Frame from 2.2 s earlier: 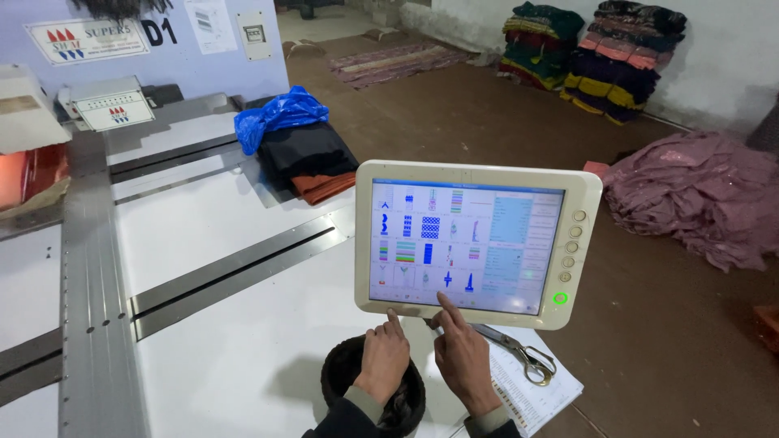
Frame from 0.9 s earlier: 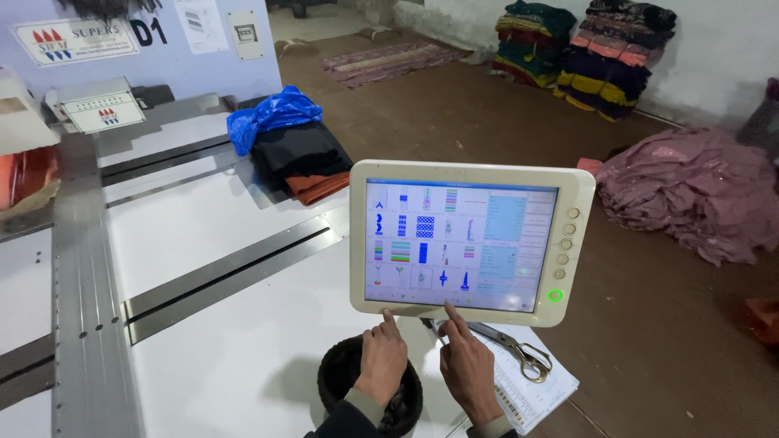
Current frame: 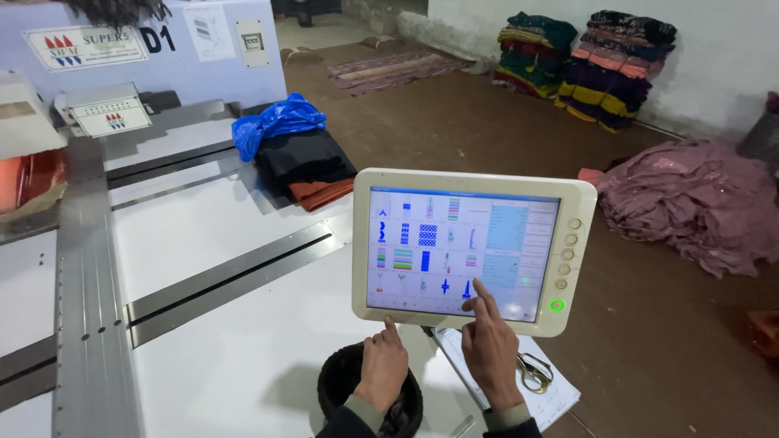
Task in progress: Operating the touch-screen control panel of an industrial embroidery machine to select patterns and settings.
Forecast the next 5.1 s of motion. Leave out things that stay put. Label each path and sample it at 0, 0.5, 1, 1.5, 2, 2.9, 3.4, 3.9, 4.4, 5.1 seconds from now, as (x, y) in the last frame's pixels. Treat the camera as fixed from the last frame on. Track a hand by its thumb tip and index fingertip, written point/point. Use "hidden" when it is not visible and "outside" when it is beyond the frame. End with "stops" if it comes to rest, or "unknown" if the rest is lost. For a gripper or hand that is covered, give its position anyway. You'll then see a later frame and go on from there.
right hand: (475, 326)/(468, 312) (453, 350)/(445, 336) (439, 353)/(429, 340) (454, 359)/(447, 349) (468, 339)/(462, 330) (459, 351)/(453, 338) (450, 357)/(442, 348) (450, 350)/(447, 345) (455, 353)/(450, 350) (468, 325)/(467, 333)

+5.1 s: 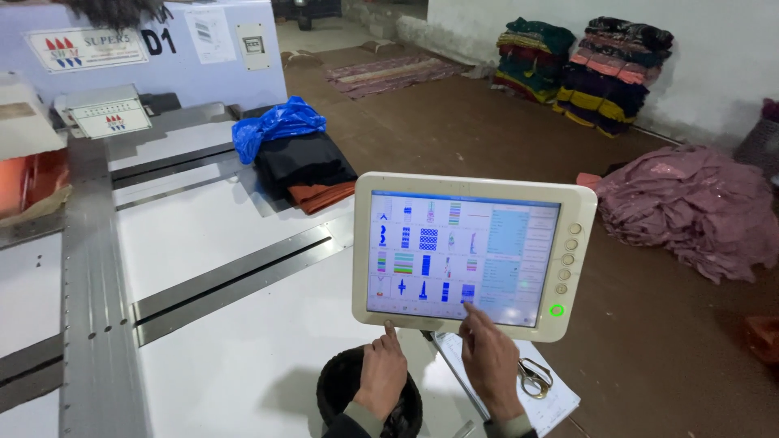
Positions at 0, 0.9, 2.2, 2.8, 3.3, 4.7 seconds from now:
right hand: (468, 329)/(467, 338) (473, 322)/(468, 313) (460, 356)/(457, 356) (457, 354)/(453, 354) (479, 310)/(475, 303) (456, 342)/(458, 351)

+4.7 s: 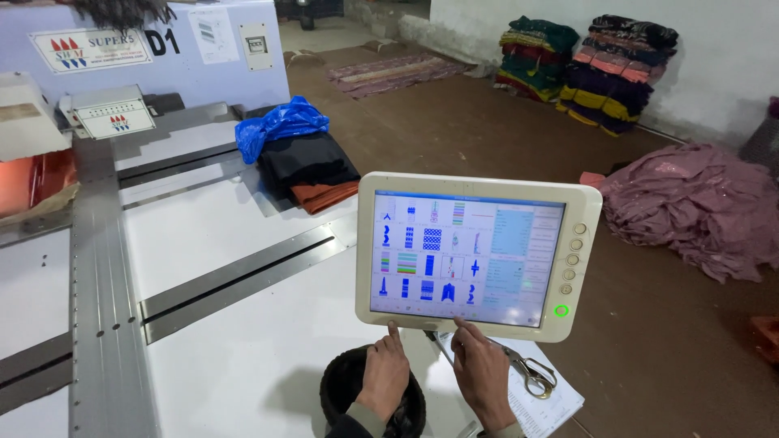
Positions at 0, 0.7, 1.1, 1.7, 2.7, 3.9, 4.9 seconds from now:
right hand: (458, 342)/(460, 351) (466, 340)/(462, 345) (483, 318)/(475, 306) (469, 350)/(461, 343) (420, 318)/(411, 306) (464, 356)/(459, 346) (469, 346)/(462, 333)

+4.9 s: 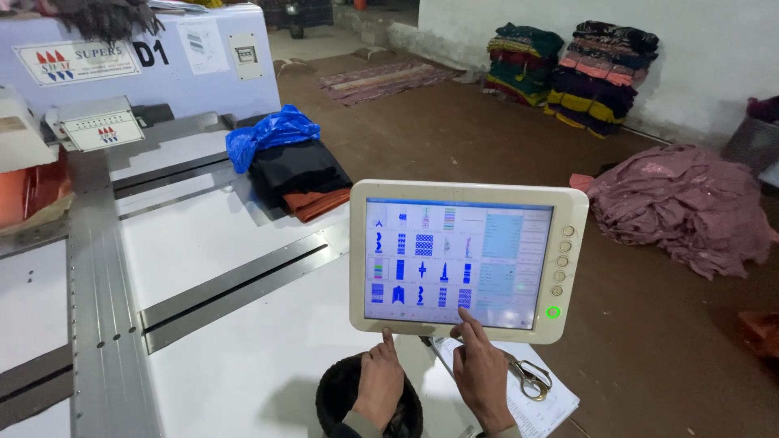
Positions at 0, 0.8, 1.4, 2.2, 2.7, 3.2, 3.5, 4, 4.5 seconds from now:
right hand: (463, 351)/(456, 338) (460, 363)/(455, 359) (467, 338)/(457, 337) (468, 351)/(460, 343) (466, 352)/(458, 347) (458, 359)/(453, 361) (460, 354)/(455, 354) (477, 323)/(467, 310) (456, 358)/(446, 350)

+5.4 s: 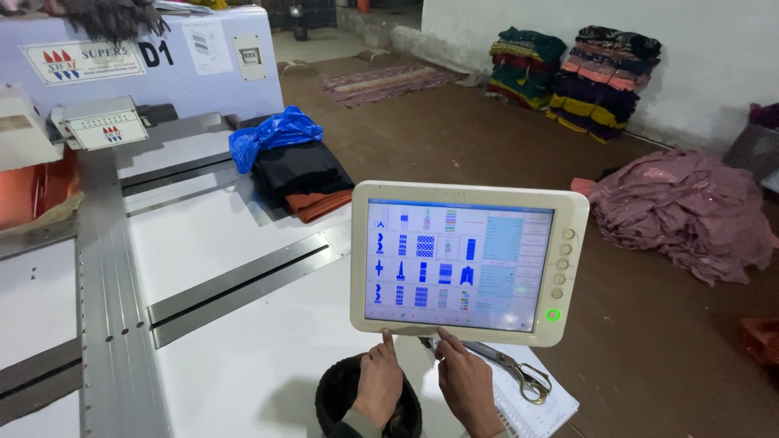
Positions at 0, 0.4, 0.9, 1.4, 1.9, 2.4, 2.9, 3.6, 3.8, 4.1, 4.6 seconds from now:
right hand: (449, 363)/(442, 360) (449, 365)/(441, 361) (456, 362)/(450, 357) (466, 348)/(458, 339) (477, 332)/(469, 319) (464, 350)/(455, 338) (464, 340)/(455, 328) (468, 284)/(457, 266) (473, 277)/(464, 261) (489, 304)/(481, 289) (471, 359)/(466, 358)

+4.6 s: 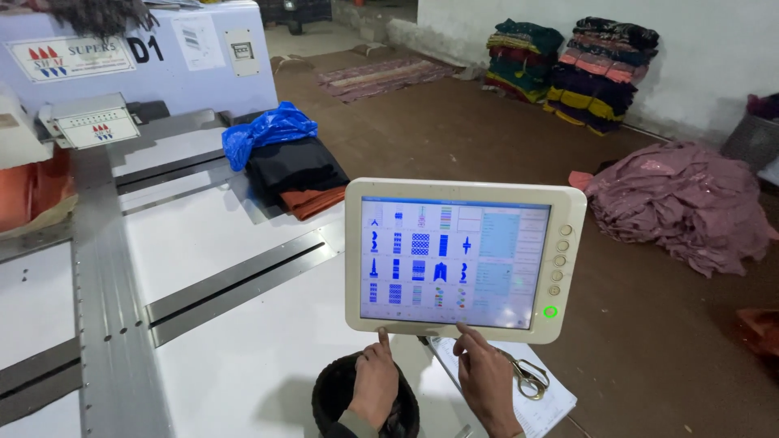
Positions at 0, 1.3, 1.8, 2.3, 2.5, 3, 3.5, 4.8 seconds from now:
right hand: (467, 357)/(462, 356) (478, 330)/(469, 313) (464, 355)/(457, 346) (460, 359)/(453, 348) (452, 358)/(442, 344) (472, 315)/(464, 301) (447, 277)/(434, 263) (474, 332)/(463, 313)

